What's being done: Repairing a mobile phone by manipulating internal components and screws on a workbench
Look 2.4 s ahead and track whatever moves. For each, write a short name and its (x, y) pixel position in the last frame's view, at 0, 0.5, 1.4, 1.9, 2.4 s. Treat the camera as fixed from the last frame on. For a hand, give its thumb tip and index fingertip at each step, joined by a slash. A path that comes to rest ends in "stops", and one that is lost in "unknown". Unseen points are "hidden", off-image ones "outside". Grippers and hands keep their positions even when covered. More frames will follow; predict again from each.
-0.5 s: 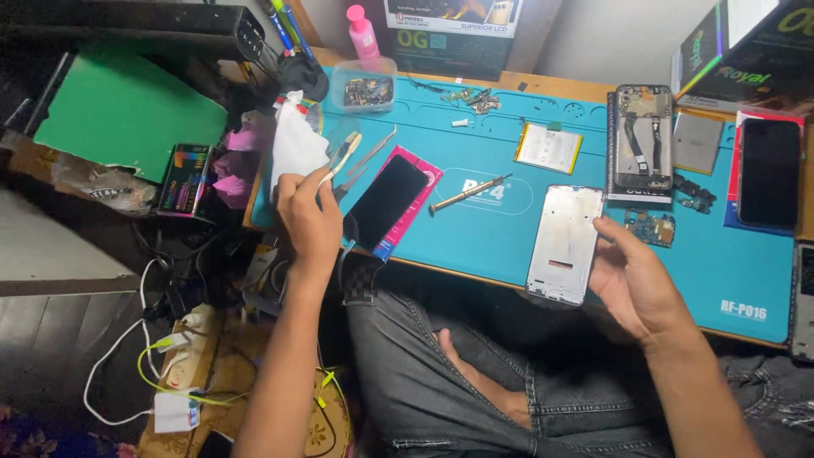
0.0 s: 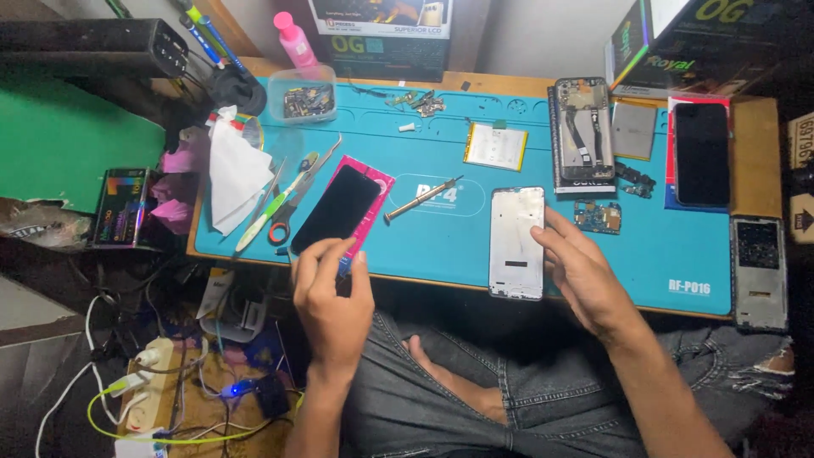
roll with colorful bands: (247, 130) (247, 130) (247, 130) (247, 130) (231, 101)
left hand: (359, 252)/(354, 239) (400, 264)/(400, 252) (368, 255)/(369, 244) (182, 165)/(194, 152) (201, 103)/(212, 107)
right hand: (528, 225)/(533, 205) (561, 244)/(562, 209) (624, 235)/(609, 242) (608, 235)/(602, 233) (611, 232)/(606, 238)

